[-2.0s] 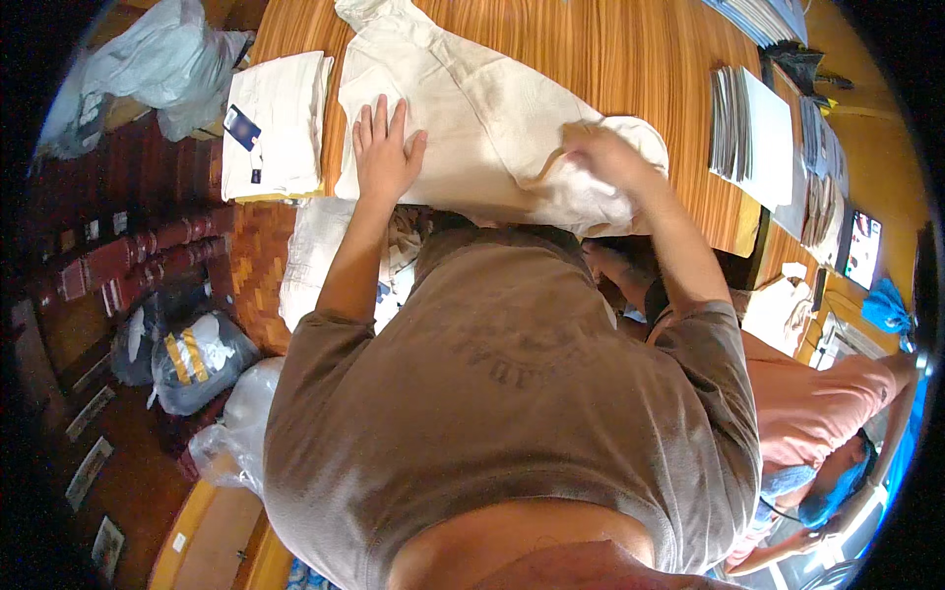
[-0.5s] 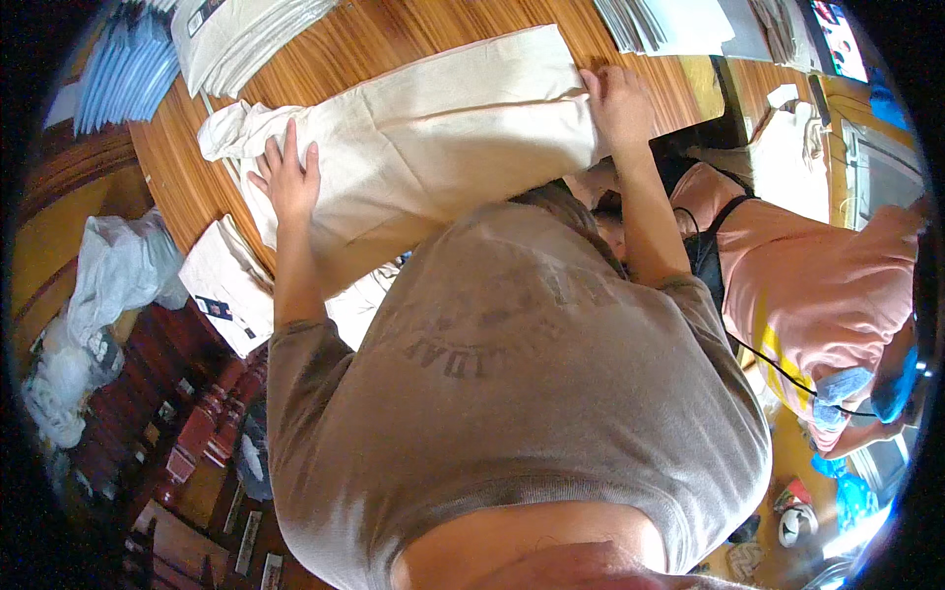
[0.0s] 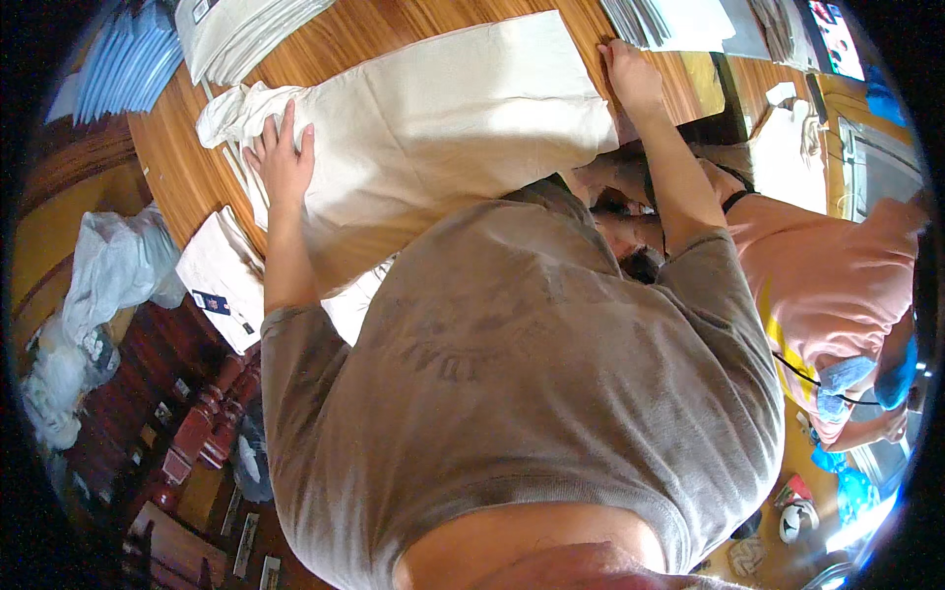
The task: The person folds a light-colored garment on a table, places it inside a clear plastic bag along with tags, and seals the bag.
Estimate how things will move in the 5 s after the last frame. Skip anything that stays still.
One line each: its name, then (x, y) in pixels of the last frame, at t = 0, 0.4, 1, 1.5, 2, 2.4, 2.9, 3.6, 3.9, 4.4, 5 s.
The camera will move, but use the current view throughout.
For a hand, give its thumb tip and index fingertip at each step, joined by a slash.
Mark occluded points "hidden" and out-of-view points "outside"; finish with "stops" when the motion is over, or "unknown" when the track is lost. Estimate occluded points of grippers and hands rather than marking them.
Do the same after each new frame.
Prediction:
cream long-sleeved shirt: (436, 133) (425, 166) (428, 159) (432, 125) (432, 106) (408, 107) (426, 99) (398, 126) (398, 126) (396, 142) (342, 236)
white cardboard insert sheet: (691, 19) (691, 19) (691, 19) (691, 19) (691, 19) (691, 19) outside (539, 68) (472, 99) (505, 29) (462, 76)
left hand: (312, 128)/(293, 101) (334, 179)/(308, 152) (339, 156)/(313, 129) (307, 111)/(283, 90) (298, 117)/(273, 102) (335, 217)/(302, 194) (326, 257)/(312, 272) (386, 193)/(337, 168) (408, 119)/(412, 116) (301, 183)/(275, 162) (339, 214)/(323, 203)
right hand: (597, 48)/(609, 52) (547, 156)/(570, 115) (537, 50)/(552, 18) outside outside (538, 72)/(541, 33) outside (651, 59)/(630, 39) (563, 50)/(563, 29) (564, 20)/(567, 11) (535, 53)/(532, 45)

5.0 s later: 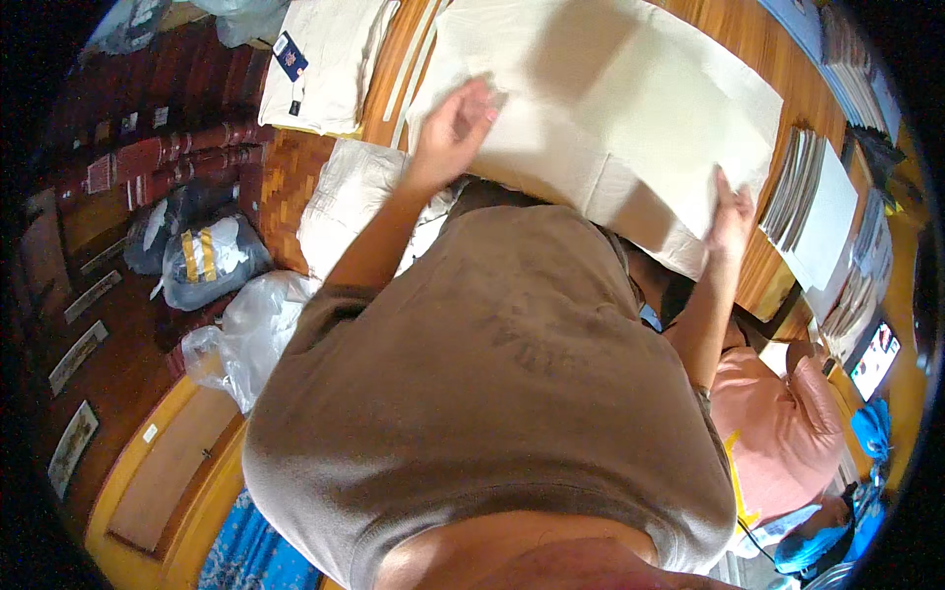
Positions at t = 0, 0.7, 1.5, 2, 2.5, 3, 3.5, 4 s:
cream long-sleeved shirt: (569, 118) (569, 118) (569, 118) (594, 150) (585, 158) (584, 117) (614, 107) (674, 118)
white cardboard insert sheet: (667, 130) (503, 88) (510, 95) stops
left hand: (489, 105)/(483, 84) (423, 109)/(424, 128) (445, 217)/(439, 211) (461, 171)/(453, 163) (469, 186)/(464, 180) (442, 32)/(430, 26) (563, 77)/(587, 54) (556, 70)/(573, 51)
right hand: (714, 170)/(715, 163) (568, 101)/(571, 106) (604, 260)/(604, 259) (667, 289)/(669, 282) (689, 306)/(681, 301) (763, 229)/(744, 205) (576, 79)/(587, 73) (736, 189)/(743, 191)

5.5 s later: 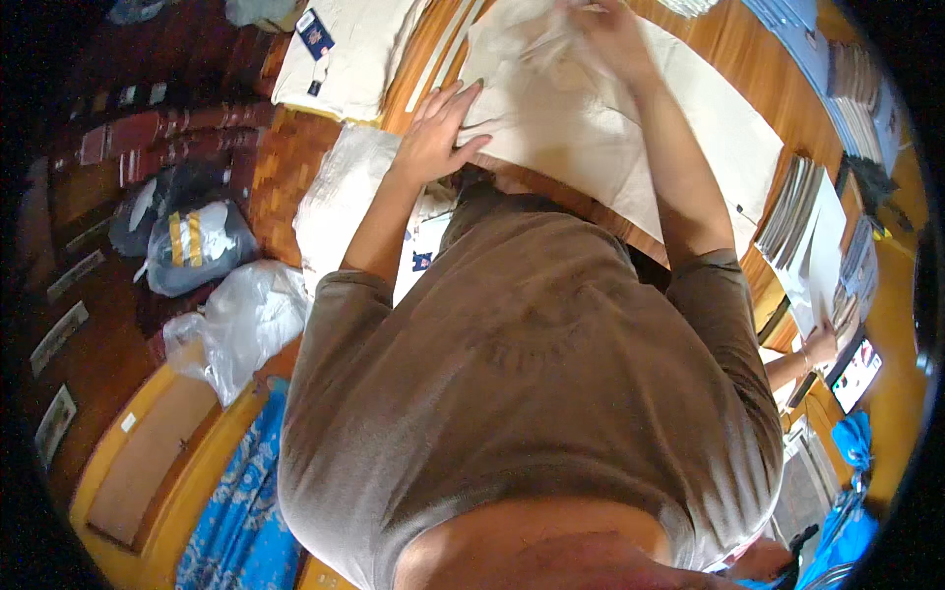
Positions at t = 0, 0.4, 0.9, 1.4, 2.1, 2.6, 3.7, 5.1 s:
cream long-sleeved shirt: (598, 118) (611, 124) (603, 112) (614, 134) (626, 130) (604, 126) (600, 141) (605, 160)
left hand: (485, 136)/(476, 86) (438, 112)/(442, 79) (473, 95)/(481, 56) (464, 106)/(477, 56) (422, 119)/(454, 85) (523, 2)/outside (483, 102)/(462, 84) (546, 128)/(559, 98)
right hand: (569, 20)/(572, 8) (692, 211)/(717, 198) (686, 46)/(686, 71) (748, 153)/(743, 129) (693, 249)/(718, 234) (732, 133)/(739, 114) (646, 66)/(651, 55) (677, 190)/(678, 191)

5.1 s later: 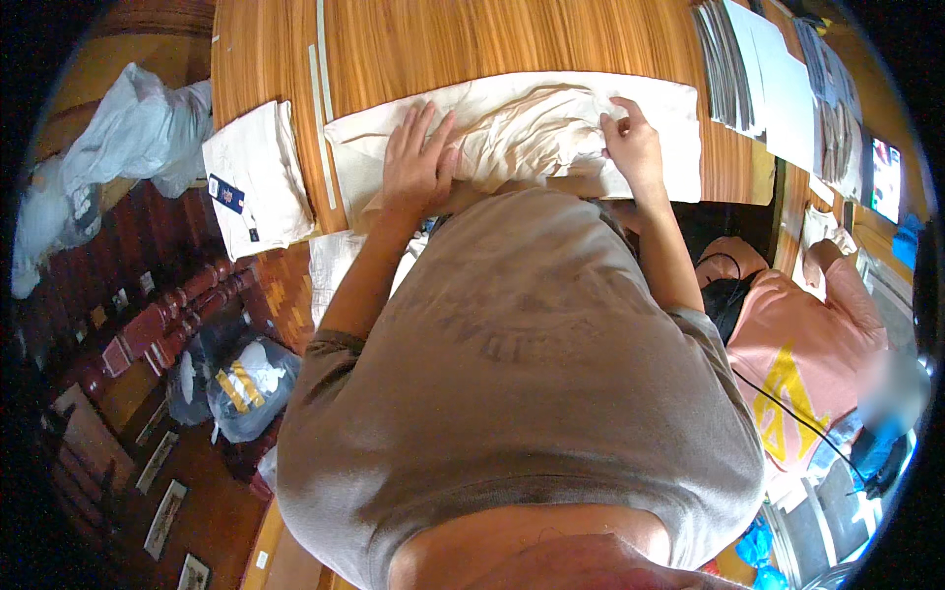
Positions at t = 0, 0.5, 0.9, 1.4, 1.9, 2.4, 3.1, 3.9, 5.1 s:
cream long-sleeved shirt: (517, 140) (504, 126) (508, 127) (512, 134) (507, 126) (507, 117) (496, 118) (496, 107) (521, 127)
left hand: (449, 146)/(443, 114) (427, 120)/(419, 83) (564, 135)/(562, 126) (557, 170)/(555, 161) (460, 96)/(461, 58) (418, 99)/(427, 70) (425, 108)/(419, 68) (476, 126)/(466, 68) (601, 186)/(610, 175)
right hand: (604, 118)/(608, 117) (603, 139)/(613, 131) (662, 166)/(663, 156) (657, 214)/(652, 197) (628, 113)/(652, 85) (536, 85)/(549, 82) (565, 89)/(572, 70) (637, 116)/(655, 84) (645, 179)/(633, 154)

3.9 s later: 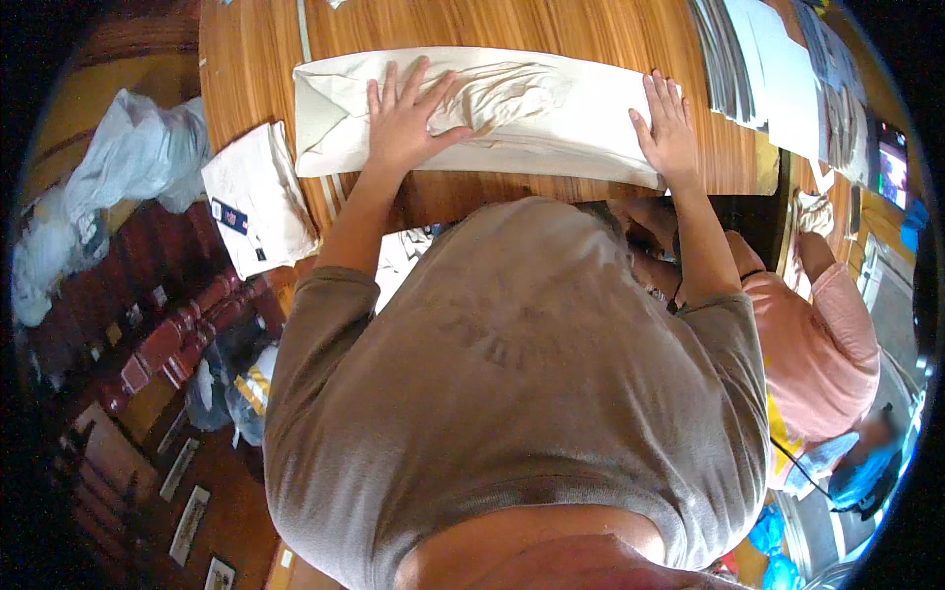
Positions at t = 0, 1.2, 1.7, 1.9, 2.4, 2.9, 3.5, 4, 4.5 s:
cream long-sleeved shirt: (487, 112) (513, 132) (471, 120) (473, 119) (470, 143) (448, 128) (452, 116) stops
left hand: (469, 134)/(453, 76) (598, 188)/(607, 174) (537, 182)/(542, 136) (527, 179)/(543, 142) (487, 184)/(503, 162) (404, 148)/(409, 151) (475, 144)/(406, 107) (487, 141)/(403, 106) (486, 140)/(405, 108)
right hand: (632, 110)/(649, 76) (643, 176)/(630, 151) (505, 79)/(511, 66) (545, 91)/(547, 72) (571, 161)/(557, 137) (485, 79)/(499, 81) (425, 117)/(433, 96) (439, 80)/(456, 72) (427, 58)/(444, 48)

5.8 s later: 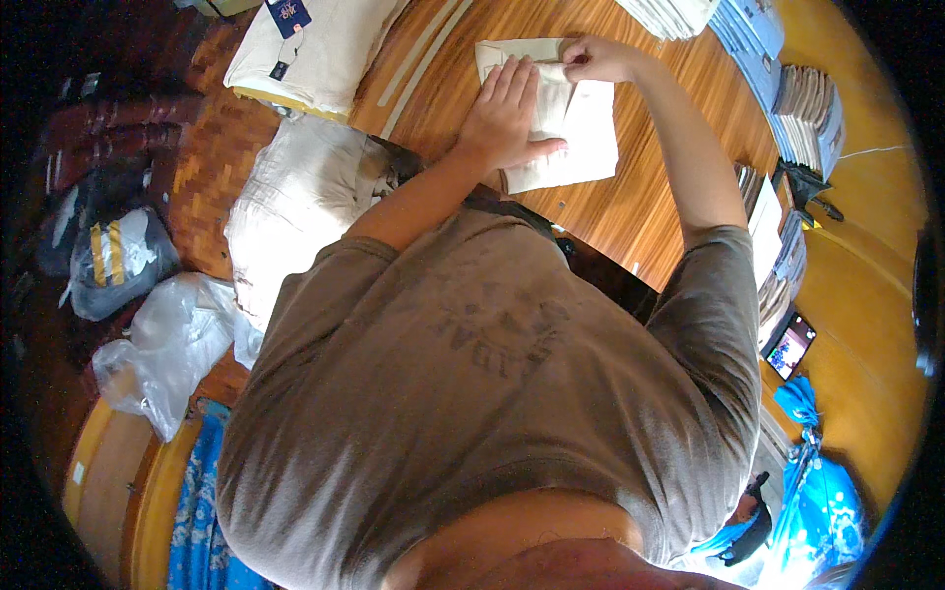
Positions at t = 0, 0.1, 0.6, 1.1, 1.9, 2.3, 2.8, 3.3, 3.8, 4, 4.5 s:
cream long-sleeved shirt: (552, 115) (552, 117) (551, 116) (543, 106) (550, 122) (548, 119) (561, 122) (612, 157) (592, 159) (593, 160) (591, 151)
left hand: (561, 144)/(535, 72) (562, 145)/(537, 72) (561, 139)/(536, 71) (558, 137)/(531, 68) (560, 141)/(535, 64) (555, 142)/(529, 66) (560, 164)/(531, 98) (570, 165)/(535, 137) (542, 181)/(530, 180) (532, 189)/(520, 190) (532, 190)/(522, 189)
right hand: (564, 79)/(570, 75) (573, 75)/(580, 74) (589, 66)/(594, 58) (563, 116)/(578, 127) (595, 176)/(597, 168) (584, 186)/(586, 178) (598, 174)/(603, 169) (627, 209)/(644, 201) (616, 212)/(612, 214) (620, 222)/(618, 221) (619, 209)/(614, 209)

